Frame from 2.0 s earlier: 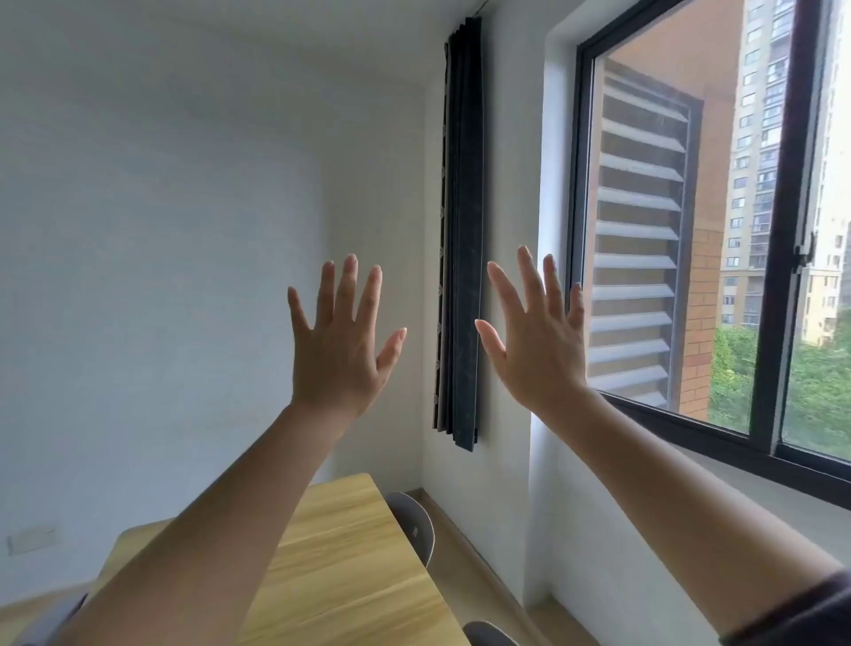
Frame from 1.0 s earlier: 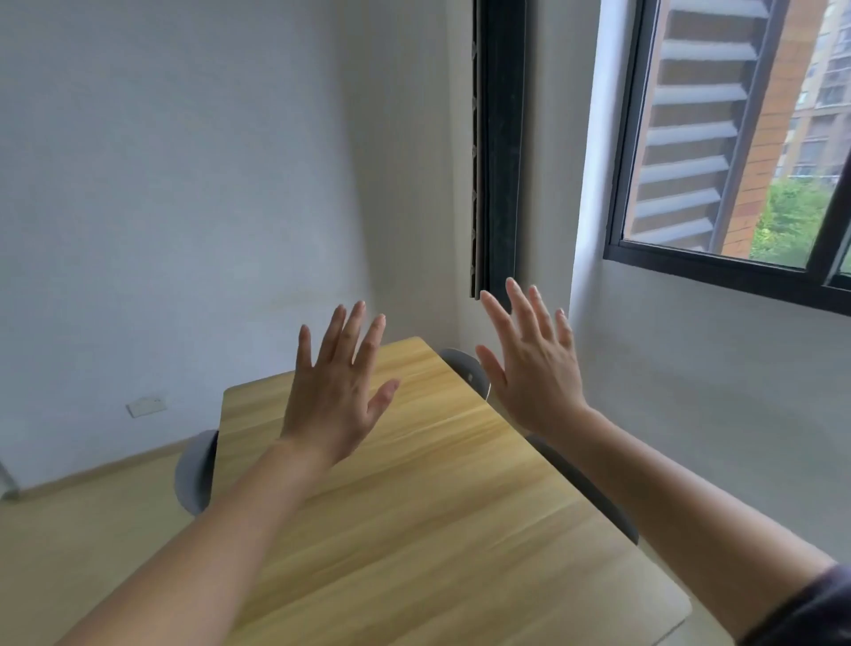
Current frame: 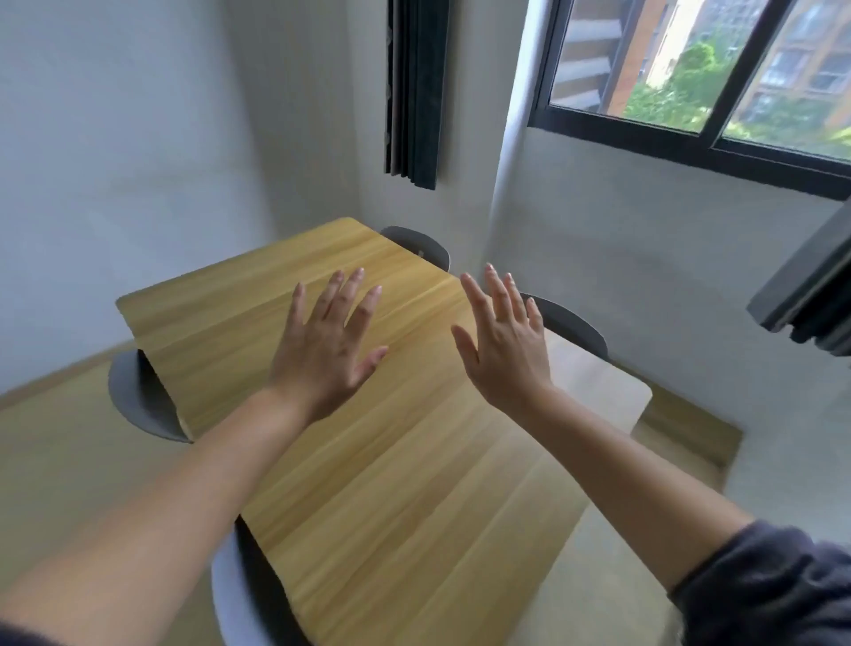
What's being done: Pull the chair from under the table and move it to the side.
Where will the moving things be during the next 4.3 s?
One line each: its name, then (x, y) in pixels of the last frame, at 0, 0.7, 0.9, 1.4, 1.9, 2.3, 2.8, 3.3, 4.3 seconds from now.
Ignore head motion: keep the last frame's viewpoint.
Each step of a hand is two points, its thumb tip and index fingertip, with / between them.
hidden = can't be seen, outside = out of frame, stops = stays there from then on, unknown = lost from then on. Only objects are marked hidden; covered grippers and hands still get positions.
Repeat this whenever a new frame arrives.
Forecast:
gray plastic chair: (253, 593) (253, 593) (253, 593) (253, 593) (259, 610) (262, 619) (234, 640) outside outside
left hand: (383, 347)/(368, 297) (276, 437)/(302, 384) (256, 447)/(286, 401) (200, 554)/(243, 516) (189, 597)/(240, 579) (209, 598)/(225, 597) (168, 642)/(180, 632) outside outside
right hand: (458, 324)/(469, 278) (353, 459)/(385, 415) (321, 464)/(354, 422) (239, 620)/(289, 584) outside outside outside outside outside

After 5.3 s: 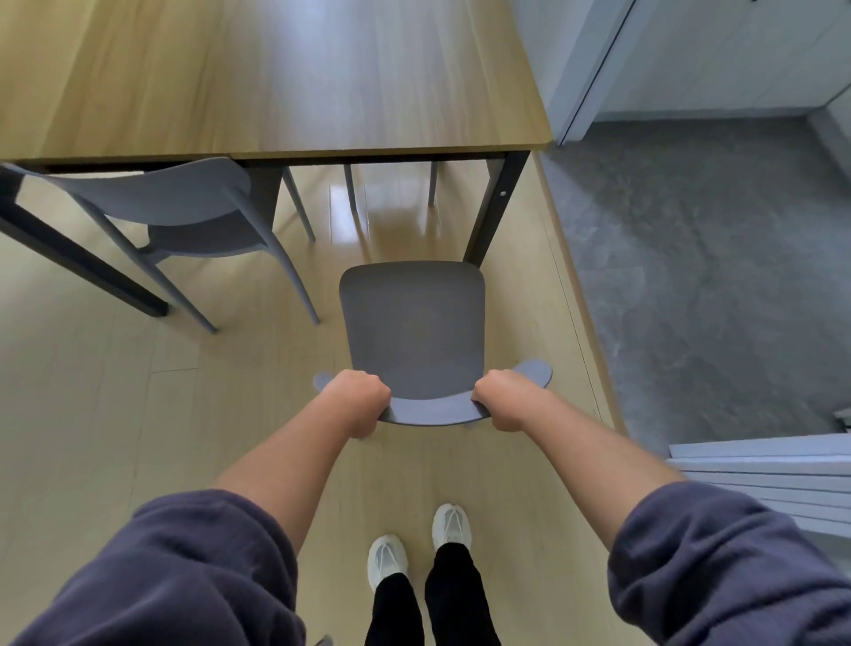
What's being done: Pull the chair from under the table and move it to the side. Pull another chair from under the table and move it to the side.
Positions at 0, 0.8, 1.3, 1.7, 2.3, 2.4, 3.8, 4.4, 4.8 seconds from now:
gray plastic chair: (416, 349) (443, 435) (455, 462) (455, 468) (440, 462) (432, 463) (517, 395) stops
gray plastic chair: (197, 220) (197, 220) (197, 220) (197, 220) (197, 220) (197, 220) (197, 220) (186, 219) (184, 240)
left hand: (361, 404)/(367, 406) (381, 499)/(388, 496) (388, 528)/(394, 525) (385, 541)/(389, 537) (400, 556)/(396, 547) (395, 572)/(389, 542) (50, 199)/(59, 161) (73, 195)/(104, 177) (63, 227)/(111, 221)
right hand: (501, 400)/(492, 409) (532, 489)/(523, 497) (541, 525)/(531, 529) (542, 542)/(533, 545) (556, 548)/(543, 544) (550, 569)/(537, 544) (147, 203)/(117, 161) (147, 201)/(128, 178) (148, 223)/(130, 216)

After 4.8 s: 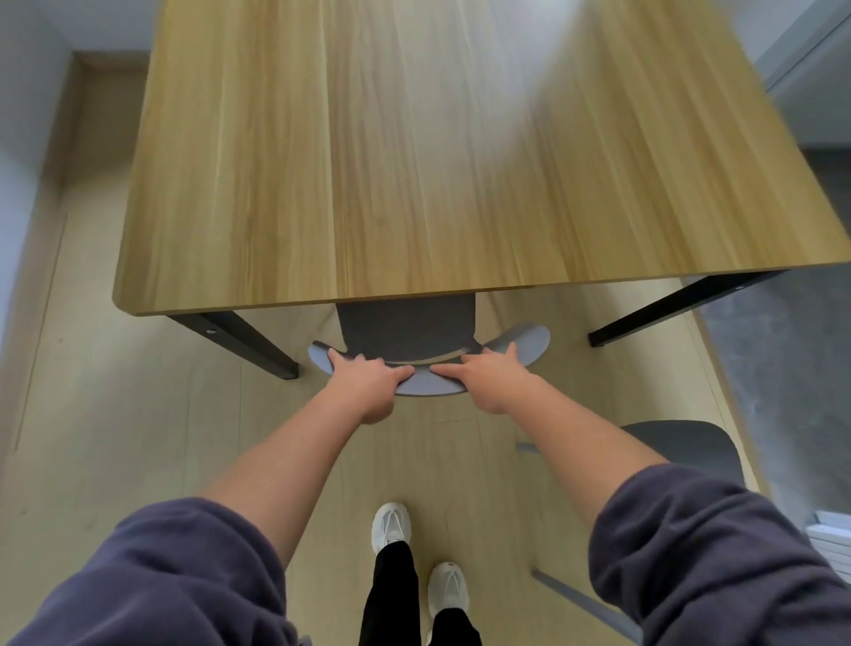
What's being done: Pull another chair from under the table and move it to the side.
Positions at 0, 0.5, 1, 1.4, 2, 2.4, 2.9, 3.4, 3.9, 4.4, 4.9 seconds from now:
gray plastic chair: (412, 345) (417, 370) (418, 386) (422, 432) (425, 482) (435, 520) (436, 549) (433, 570) (433, 565) (443, 578) (443, 578)
left hand: (379, 385)/(410, 365) (391, 477)/(420, 440) (393, 540)/(421, 503) (385, 606)/(414, 580) outside outside outside outside outside outside outside
right hand: (473, 379)/(433, 360) (500, 465)/(451, 440) (516, 526)/(462, 503) (516, 595)/(457, 569) outside outside outside outside outside outside outside/(63, 603)

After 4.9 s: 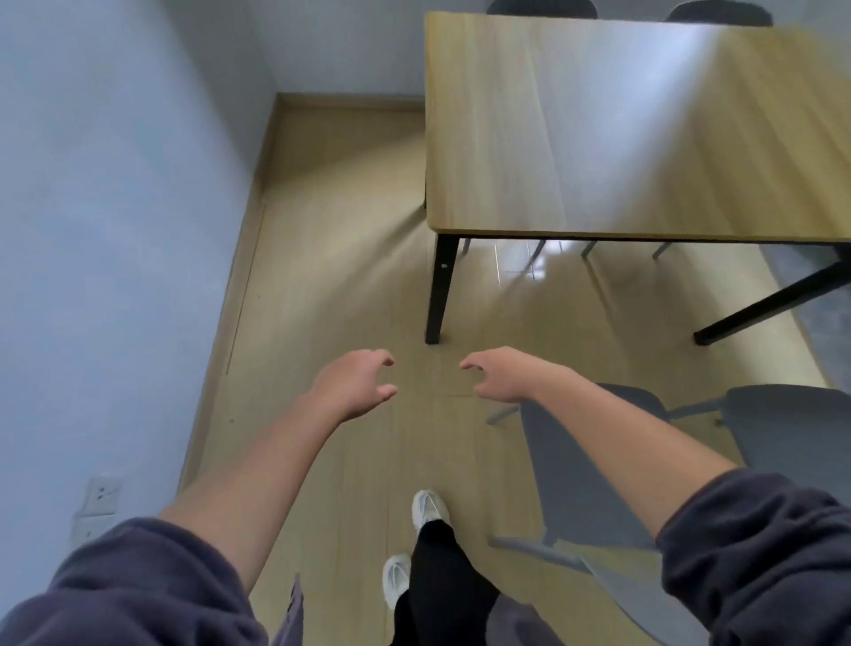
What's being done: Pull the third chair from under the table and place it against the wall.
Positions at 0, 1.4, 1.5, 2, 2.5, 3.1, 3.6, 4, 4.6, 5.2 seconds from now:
gray plastic chair: (543, 8) (543, 8) (543, 8) (543, 8) (543, 8) (533, 8) (552, 18) (546, 30) (555, 21) (552, 20)
left hand: (395, 386)/(389, 359) (350, 12)/(355, 11) outside outside outside outside outside/(573, 9) (586, 12)/(569, 25) outside/(573, 8) (586, 10)/(580, 14)
right hand: (480, 384)/(461, 359) (394, 26)/(390, 27) (405, 13)/(401, 14) outside outside outside/(552, 2) outside/(541, 10) (532, 5)/(538, 19) outside/(543, 14) outside/(542, 9)

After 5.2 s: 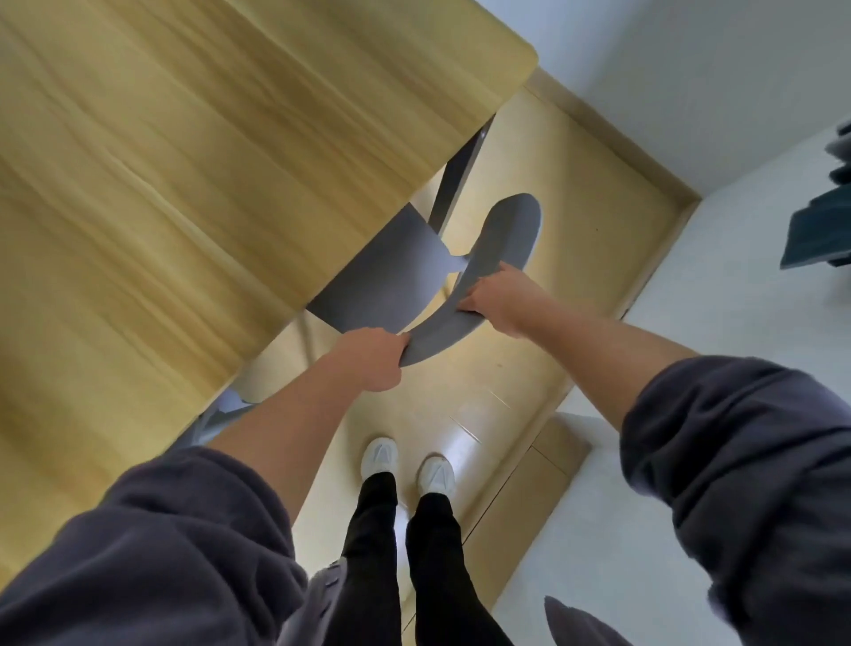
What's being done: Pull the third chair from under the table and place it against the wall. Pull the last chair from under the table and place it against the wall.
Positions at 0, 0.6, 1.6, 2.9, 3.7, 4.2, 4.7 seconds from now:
gray plastic chair: (419, 280) (440, 296) (526, 355) (567, 395) (556, 397) stops
left hand: (395, 366)/(398, 354) (437, 397)/(441, 382) (575, 482)/(573, 474) (664, 554)/(659, 530) (431, 574)/(438, 531) outside/(200, 616) outside/(46, 635)
right hand: (495, 302)/(467, 309) (542, 331)/(513, 334) (686, 432)/(633, 413) (766, 505)/(709, 478) (634, 611)/(596, 531) (346, 612)/(324, 550) (158, 614)/(114, 570)

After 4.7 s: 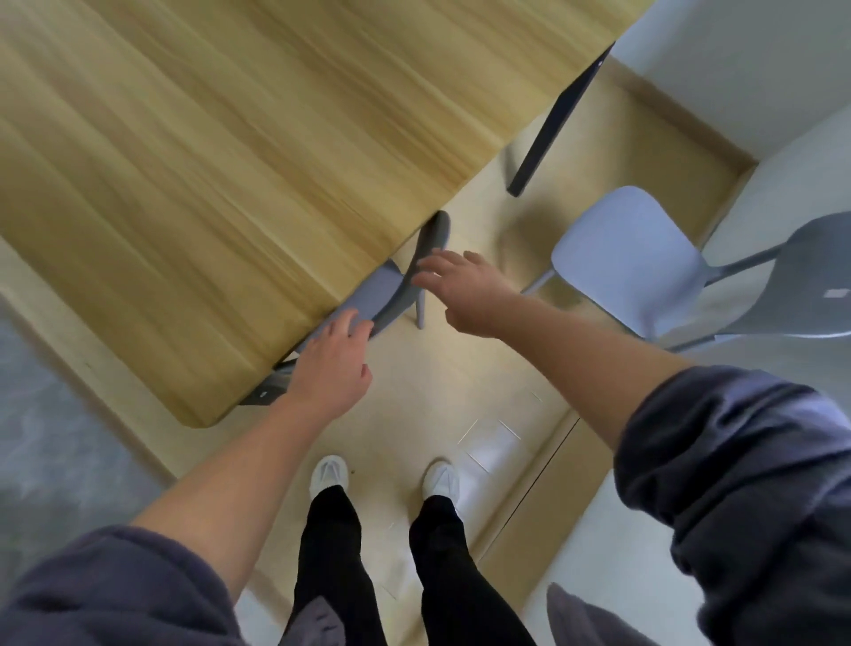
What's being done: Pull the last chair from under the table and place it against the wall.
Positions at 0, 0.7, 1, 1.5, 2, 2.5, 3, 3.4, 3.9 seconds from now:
gray plastic chair: (383, 293) (406, 297) (399, 318) (408, 343) (410, 350) (460, 409) (502, 448) (528, 469) (534, 488)
left hand: (362, 357)/(367, 321) (333, 359)/(348, 331) (345, 379)/(364, 358) (388, 437)/(405, 409) (388, 457)/(412, 419) (497, 561)/(527, 500) (571, 632)/(599, 565) outside/(639, 597) outside/(659, 621)
right hand: (454, 301)/(418, 274) (415, 313)/(405, 313) (432, 336)/(421, 335) (500, 392)/(517, 332) (484, 385)/(484, 370) (587, 476)/(586, 461) (658, 541)/(661, 533) (706, 574)/(701, 562) (726, 594)/(720, 583)

